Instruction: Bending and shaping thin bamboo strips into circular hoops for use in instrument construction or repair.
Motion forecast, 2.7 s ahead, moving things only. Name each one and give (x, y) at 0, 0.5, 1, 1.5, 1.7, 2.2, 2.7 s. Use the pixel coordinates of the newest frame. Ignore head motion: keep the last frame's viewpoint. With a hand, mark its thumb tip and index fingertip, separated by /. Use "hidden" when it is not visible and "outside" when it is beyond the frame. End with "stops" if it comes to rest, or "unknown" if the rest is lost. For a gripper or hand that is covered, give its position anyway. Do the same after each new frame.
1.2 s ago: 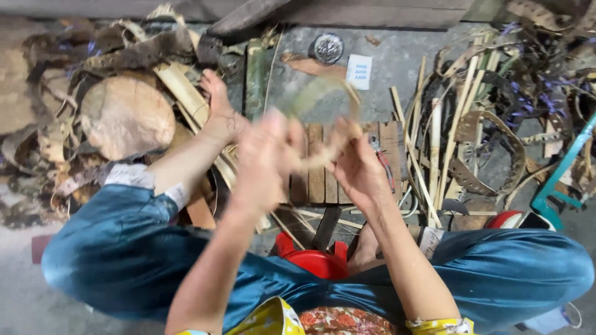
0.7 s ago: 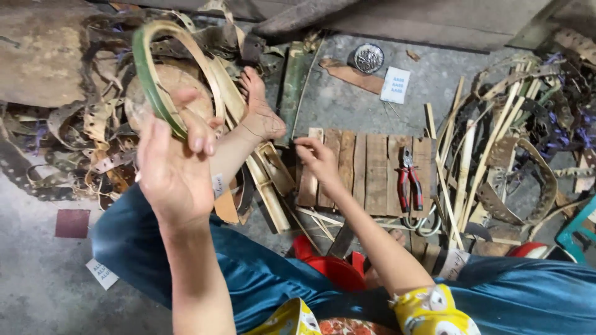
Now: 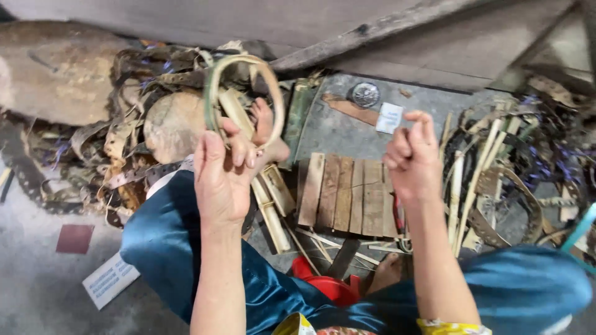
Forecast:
green bamboo hoop: (244, 104) (342, 159) (308, 158) (405, 159) (400, 147) (449, 140) (464, 131)
left hand: (211, 133)/(235, 128) (331, 159)/(336, 144) (331, 159)/(320, 147) (373, 141)/(400, 152) (393, 137)/(400, 140) (447, 151)/(441, 152) (461, 146)/(453, 156)
right hand: (419, 121)/(405, 116) (513, 198)/(500, 191) outside (554, 175)/(561, 171) (559, 175)/(569, 169) (557, 167)/(553, 152) (448, 184)/(453, 169)

